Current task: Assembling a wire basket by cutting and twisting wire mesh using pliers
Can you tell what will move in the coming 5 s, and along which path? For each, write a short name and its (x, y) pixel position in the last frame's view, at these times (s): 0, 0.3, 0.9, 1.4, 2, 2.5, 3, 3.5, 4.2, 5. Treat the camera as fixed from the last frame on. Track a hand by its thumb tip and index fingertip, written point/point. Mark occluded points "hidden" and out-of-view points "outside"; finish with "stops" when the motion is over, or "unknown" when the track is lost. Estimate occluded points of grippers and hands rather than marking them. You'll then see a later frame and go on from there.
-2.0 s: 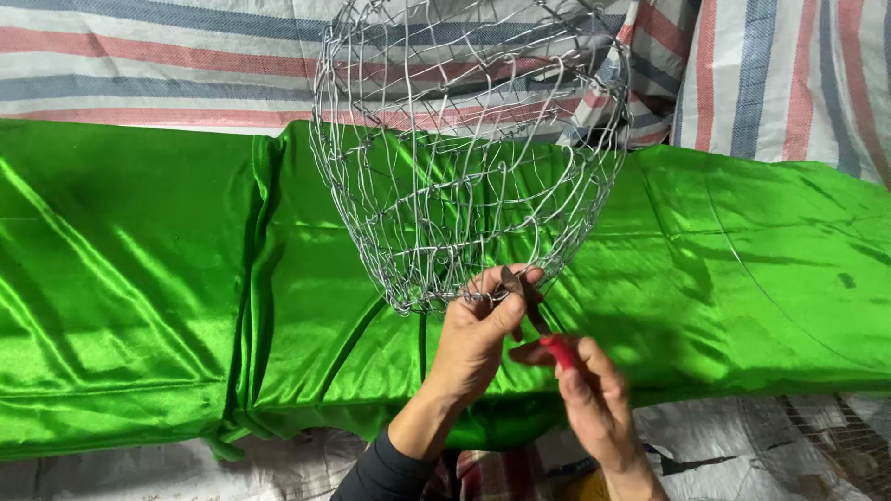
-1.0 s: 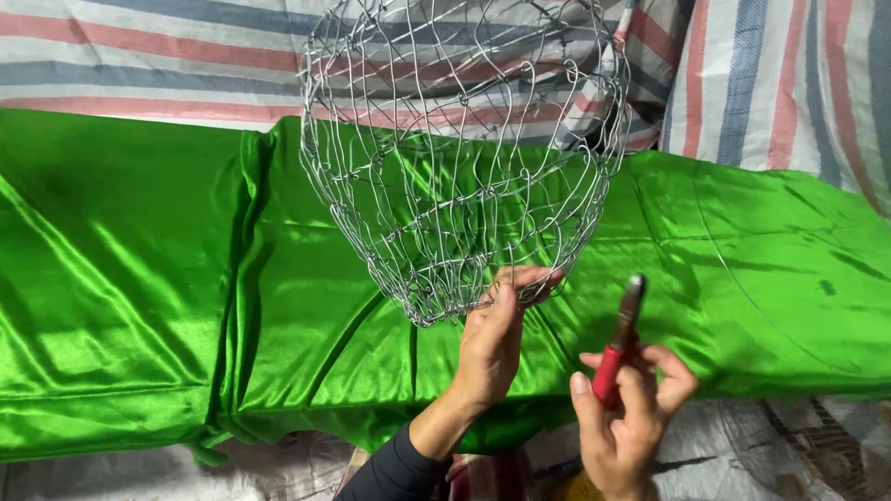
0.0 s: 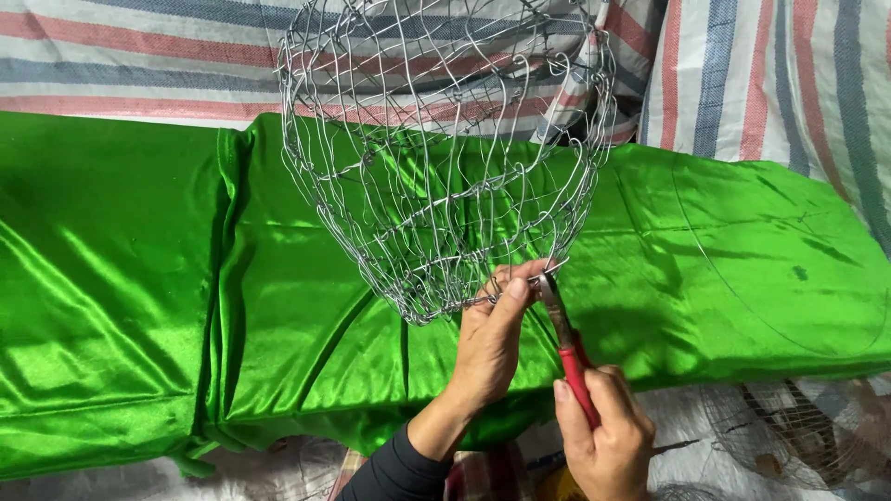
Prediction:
silver wire mesh basket: (445, 146) (440, 138) (449, 141) (466, 145) (491, 156) (505, 161) (502, 159) (451, 147) (467, 139) (460, 144)
red-handled pliers: (568, 345) (547, 339) (559, 325) (574, 291) (569, 295) (571, 301) (578, 312) (666, 267) outside (592, 23)
left hand: (522, 283)/(545, 264) (490, 272)/(525, 257) (468, 275)/(484, 281) (457, 291)/(459, 293) (465, 303)/(465, 318) (489, 312)/(475, 330) (505, 325)/(496, 342) (504, 293)/(513, 287) (468, 283)/(452, 286) (442, 271)/(462, 264)
right hand: (563, 385)/(572, 383) (560, 381)/(549, 400) (608, 343)/(603, 380) (618, 306)/(644, 325) (620, 322)/(624, 316) (605, 322)/(641, 312) (630, 317)/(649, 315) (695, 328)/(706, 330) (587, 11)/(595, 57) (577, 20)/(598, 69)

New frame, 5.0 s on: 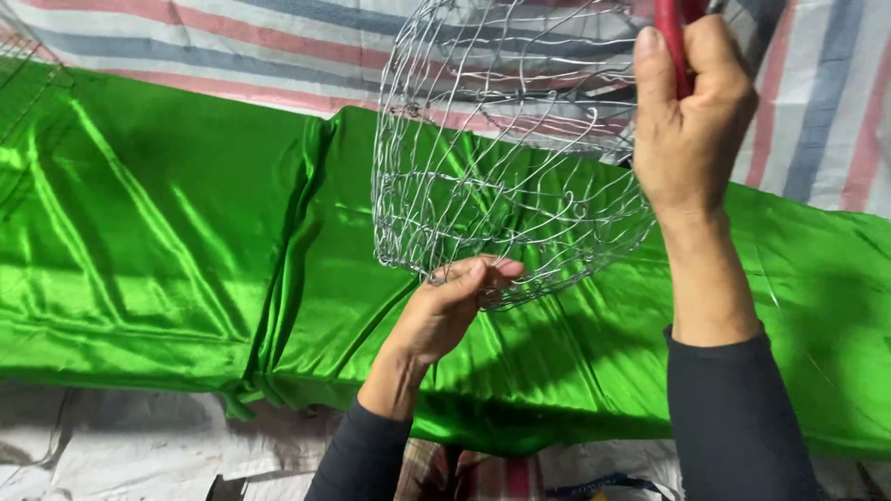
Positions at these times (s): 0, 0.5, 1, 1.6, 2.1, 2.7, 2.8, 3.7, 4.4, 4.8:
silver wire mesh basket: (518, 146) (503, 145) (485, 131) (516, 172) (595, 189) (607, 134) (558, 134) (610, 225) (560, 130) (551, 134)
red-handled pliers: (672, 35) (660, 21) outside outside (814, 59) (652, 213) (627, 221) (695, 287) (652, 302) (566, 393)
left hand: (482, 269)/(503, 266) (497, 264)/(508, 264) (489, 248)/(503, 248) (485, 304)/(492, 231) (446, 294)/(405, 232) (686, 95)/outside (722, 129)/(715, 14) (616, 176)/(668, 136) (586, 205)/(584, 171) (516, 246)/(514, 231)
right hand: (656, 32)/(673, 84) (641, 24)/(662, 74) (609, 1)/(634, 50) (664, 3)/(688, 26) (792, 88)/(800, 100) (687, 205)/(650, 201) (642, 217)/(616, 210) (684, 297)/(666, 306) (654, 298)/(636, 300) (576, 436)/(545, 417)

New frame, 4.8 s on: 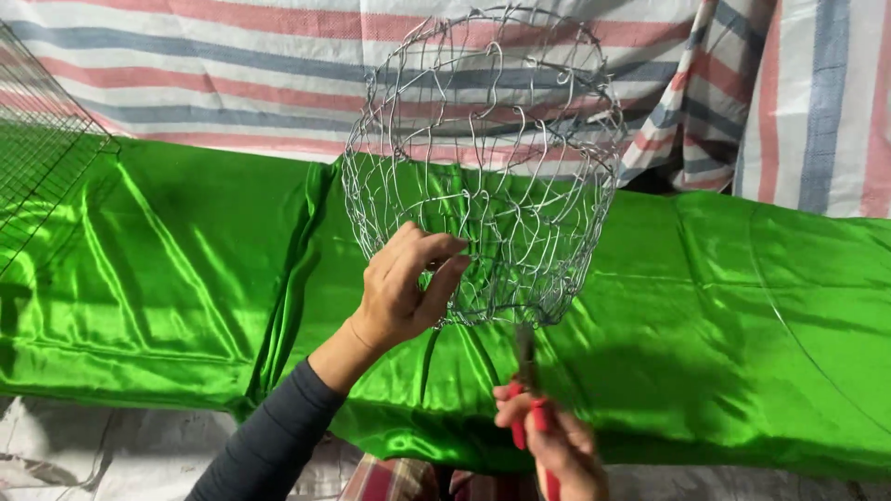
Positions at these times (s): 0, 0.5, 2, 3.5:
silver wire mesh basket: (482, 167) (482, 188) (493, 238) (470, 238)
red-handled pliers: (529, 397) (503, 406) (485, 468) (491, 463)
left hand: (461, 262)/(459, 248) (396, 306)/(382, 270) (440, 372)/(461, 370) (395, 363)/(415, 377)
right hand: (537, 436)/(511, 419) (507, 431)/(485, 434) (464, 483)/(476, 494) (496, 490)/(470, 481)

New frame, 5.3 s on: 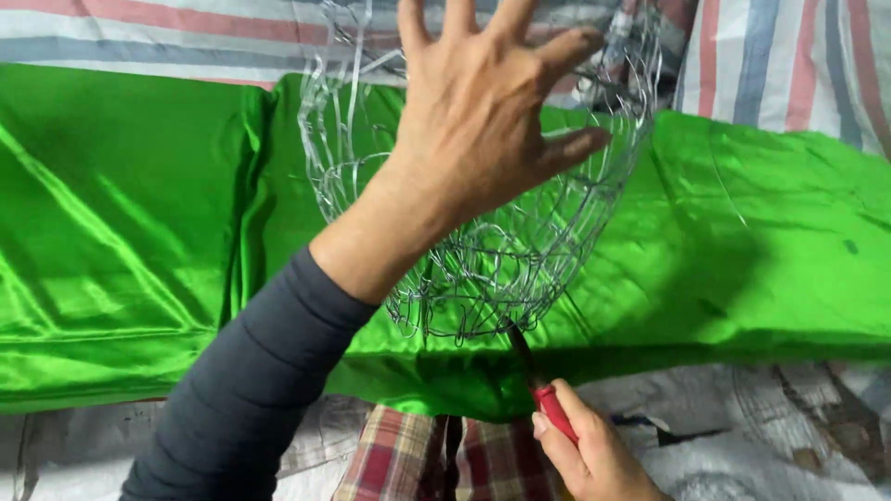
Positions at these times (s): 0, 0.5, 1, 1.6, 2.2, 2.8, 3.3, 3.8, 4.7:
silver wire mesh basket: (476, 153) (465, 165) (477, 131) (482, 136) (466, 136) (476, 149) (539, 155) (581, 167) (580, 179)
red-handled pliers: (540, 390) (538, 386) (524, 359) (536, 370) (529, 381) (521, 375) (556, 382) (569, 404) (551, 418)
right hand: (536, 422)/(550, 430) (531, 415)/(537, 394) (518, 382)/(500, 381) (542, 396)/(534, 408) (536, 416)/(532, 419) (541, 391)/(528, 410) (574, 403)/(565, 412) (557, 437)/(556, 441) (549, 460)/(538, 457)

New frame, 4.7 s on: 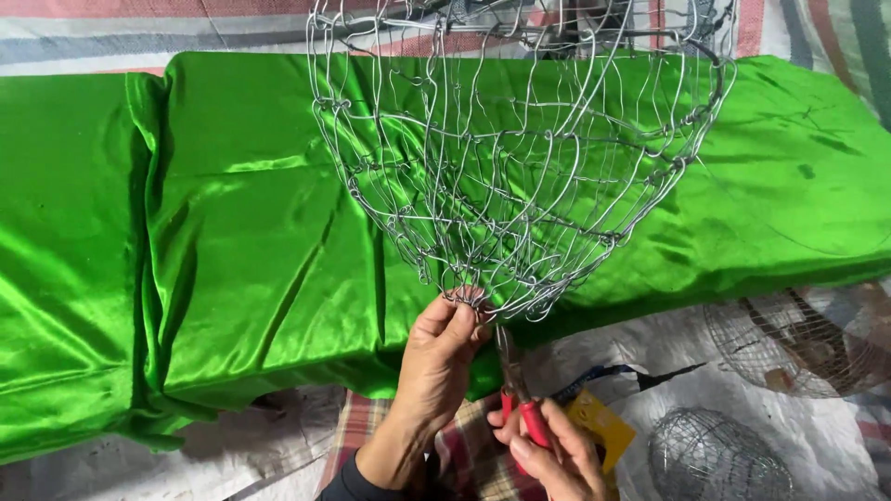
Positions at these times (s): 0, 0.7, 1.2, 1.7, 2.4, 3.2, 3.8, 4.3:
silver wire mesh basket: (518, 139) (537, 144) (495, 139) (564, 151) (626, 155) (603, 141) (604, 147) (588, 112)
red-handled pliers: (517, 397) (542, 379) (560, 348) (622, 384) (687, 411) (695, 392) (668, 375) (682, 349)
left hand: (469, 311)/(476, 297) (453, 278)/(461, 286) (442, 280)/(449, 288) (439, 271)/(457, 281) (499, 291)/(493, 292) (508, 301)/(493, 297) (514, 293)/(500, 278) (559, 232)/(546, 216)
right hand: (517, 440)/(508, 438) (547, 412)/(556, 410) (589, 390)/(580, 365) (623, 431)/(632, 434) (722, 459)/(679, 463) (724, 420)/(682, 439) (667, 410)/(693, 441) (678, 394)/(699, 428)

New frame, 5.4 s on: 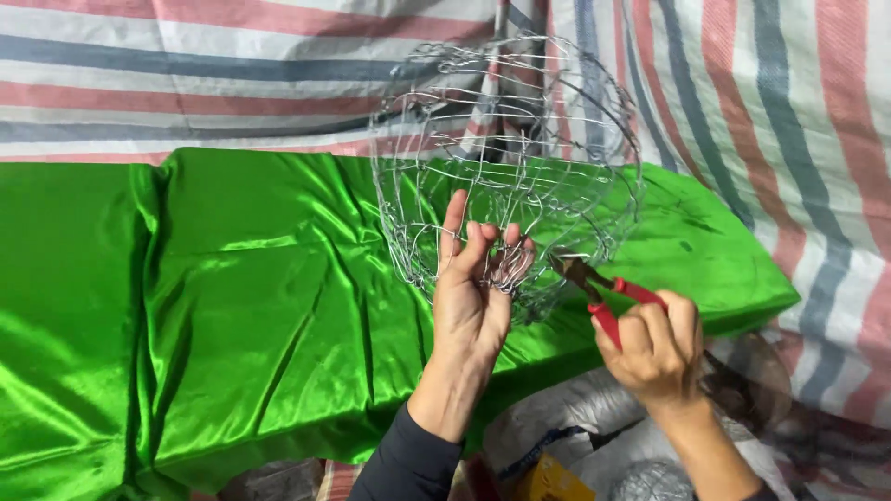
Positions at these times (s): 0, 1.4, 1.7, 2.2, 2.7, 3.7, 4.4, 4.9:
silver wire mesh basket: (505, 174) (503, 183) (501, 180) (509, 198) (493, 197) (462, 181) (428, 180) (395, 209)
red-handled pliers: (606, 295) (556, 318) (583, 305) (590, 326) (613, 345) (599, 324) (538, 364) (464, 424)
left hand: (469, 226)/(463, 197) (442, 236)/(457, 230) (456, 237)/(469, 225) (459, 258)/(462, 253) (431, 262)/(435, 259) (363, 243)/(371, 240) (299, 256)/(314, 256) (303, 306)/(353, 295)
right hand: (595, 317)/(630, 329) (546, 336)/(574, 352) (583, 336)/(620, 355) (605, 364)/(615, 366) (625, 404)/(619, 374) (617, 354)/(604, 379) (548, 377)/(541, 395) (494, 450)/(474, 469)

